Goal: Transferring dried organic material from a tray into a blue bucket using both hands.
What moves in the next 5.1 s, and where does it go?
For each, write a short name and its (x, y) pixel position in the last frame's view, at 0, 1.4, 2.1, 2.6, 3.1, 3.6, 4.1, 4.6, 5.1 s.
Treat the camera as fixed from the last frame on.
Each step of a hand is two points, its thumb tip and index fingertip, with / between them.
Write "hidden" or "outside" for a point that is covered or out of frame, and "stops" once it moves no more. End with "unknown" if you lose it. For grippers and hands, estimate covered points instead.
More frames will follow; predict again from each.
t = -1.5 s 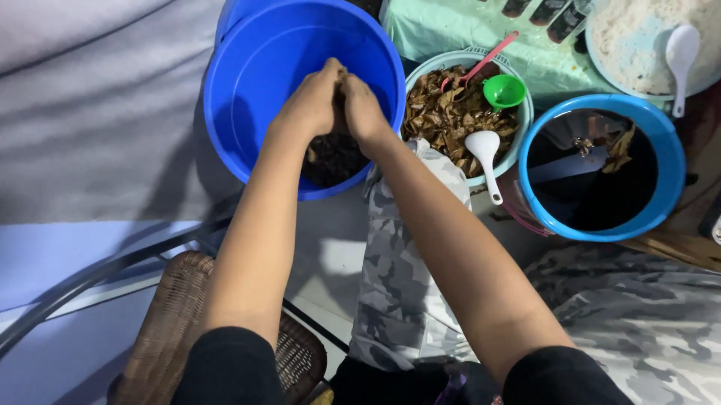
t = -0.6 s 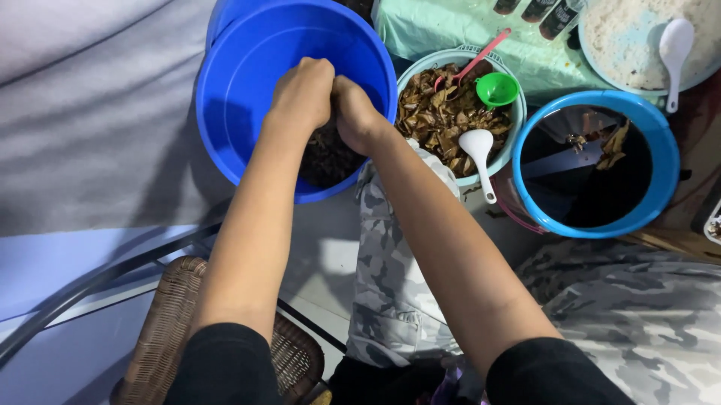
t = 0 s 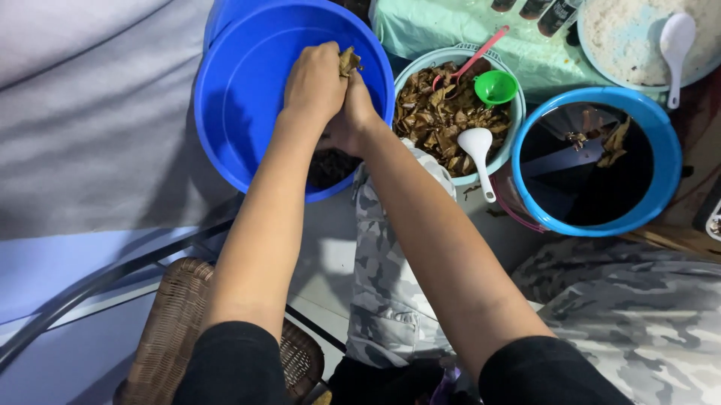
handful of dried brown leaves: (348, 63) (320, 100) (326, 102) (326, 88) (321, 109) (324, 107) stops
left hand: (340, 67)/(336, 72) (300, 119)/(307, 112) (305, 121)/(313, 115) (314, 111)/(323, 76) (300, 112)/(307, 111) (305, 108)/(313, 108) (306, 111)/(314, 103) (304, 119)/(313, 108) (307, 119)/(314, 96)
right hand: (350, 68)/(328, 71) (331, 116)/(331, 121) (337, 111)/(333, 107) (322, 95)/(320, 81) (335, 115)/(335, 114) (330, 112)/(331, 103) (333, 114)/(334, 112) (338, 115)/(331, 106) (329, 107)/(327, 99)

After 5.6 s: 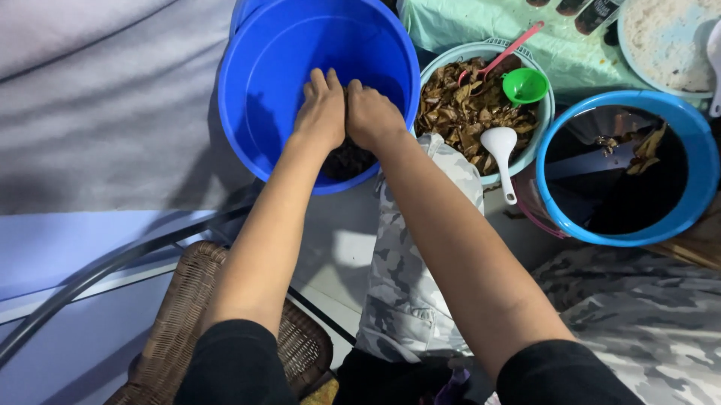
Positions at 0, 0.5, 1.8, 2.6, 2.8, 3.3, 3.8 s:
handful of dried brown leaves: (346, 107) (343, 107) (341, 86) (346, 97) (348, 99) hidden hidden
left hand: (332, 120)/(329, 74) (321, 113)/(329, 107) (329, 120)/(333, 67) (328, 118)/(340, 63) (331, 114)/(341, 94) (327, 116)/(317, 68) (349, 90)/(354, 96)
right hand: (347, 105)/(352, 104) (348, 104)/(345, 106) (352, 106)/(345, 88) (352, 104)/(347, 85) (364, 99)/(352, 102) (339, 121)/(337, 76) (372, 90)/(369, 92)

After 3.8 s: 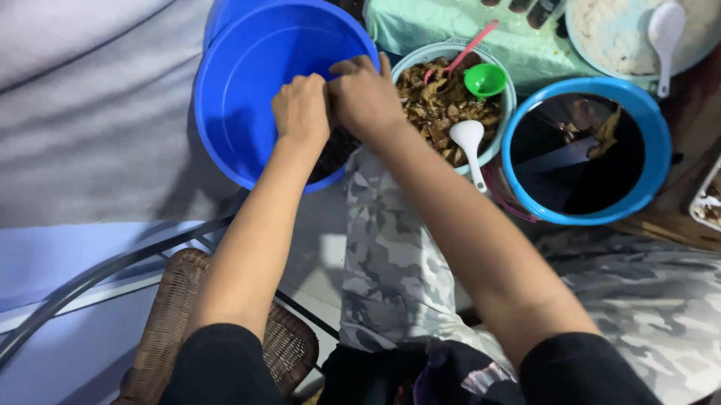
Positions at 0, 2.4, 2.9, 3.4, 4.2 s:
handful of dried brown leaves: hidden hidden hidden outside (303, 85)
left hand: (314, 95)/(321, 100) outside outside (689, 76)/outside (306, 80)/(305, 79)

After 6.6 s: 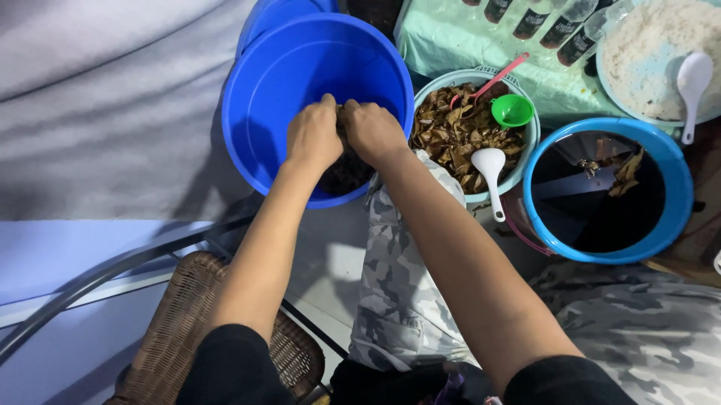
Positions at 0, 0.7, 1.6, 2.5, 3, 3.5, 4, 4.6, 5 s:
handful of dried brown leaves: (341, 121) (334, 130) (334, 124) (337, 125) (337, 127) (337, 128) (338, 122) (339, 116) (337, 90)
left hand: (324, 130)/(331, 114) (313, 135)/(322, 129) (314, 128)/(322, 126) (319, 126)/(328, 118) (325, 130)/(338, 92) (322, 128)/(327, 117) (316, 130)/(324, 79) (323, 127)/(326, 117) (320, 129)/(322, 100)
right hand: (355, 117)/(353, 121) (350, 127)/(340, 123) (352, 120)/(333, 106) (350, 117)/(339, 110) (348, 115)/(345, 114) (352, 121)/(345, 117) (346, 127)/(343, 113) (349, 115)/(349, 118) (348, 115)/(348, 104)

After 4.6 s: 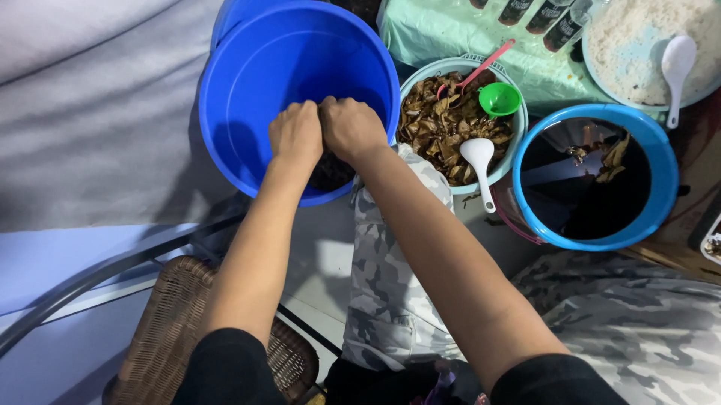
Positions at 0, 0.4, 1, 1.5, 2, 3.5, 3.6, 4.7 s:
handful of dried brown leaves: (322, 115) (318, 88) (322, 112) (321, 92) (319, 115) (330, 93) (333, 93) (335, 86)
left hand: (306, 127)/(309, 116) (303, 129)/(304, 99) (299, 124)/(307, 122) (307, 127)/(303, 95) (301, 131)/(305, 132) (306, 127)/(305, 72) (314, 131)/(308, 69) (317, 117)/(318, 72)
right hand: (332, 114)/(333, 117) (331, 114)/(331, 102) (340, 117)/(337, 115) (332, 122)/(325, 109) (336, 117)/(334, 118) (333, 105)/(330, 105) (330, 98)/(330, 102) (326, 95)/(334, 73)

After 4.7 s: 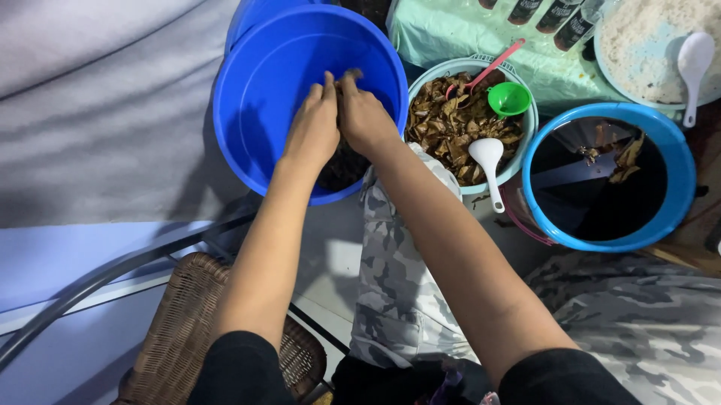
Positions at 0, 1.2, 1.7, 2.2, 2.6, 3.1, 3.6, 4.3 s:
handful of dried brown leaves: (344, 85) (343, 92) (339, 119) (341, 85) (340, 89) (337, 93) (338, 123) hidden
left hand: (327, 115)/(327, 71) (326, 136)/(334, 84) (325, 131)/(332, 128) (317, 118)/(321, 95) (315, 130)/(320, 117) (312, 138)/(315, 83) (323, 131)/(328, 121) (321, 131)/(324, 116)
right hand: (335, 94)/(343, 73) (351, 121)/(335, 99) (345, 123)/(342, 129) (330, 119)/(334, 100) (339, 121)/(335, 116) (350, 129)/(342, 100) (354, 122)/(347, 120) (347, 117)/(338, 109)

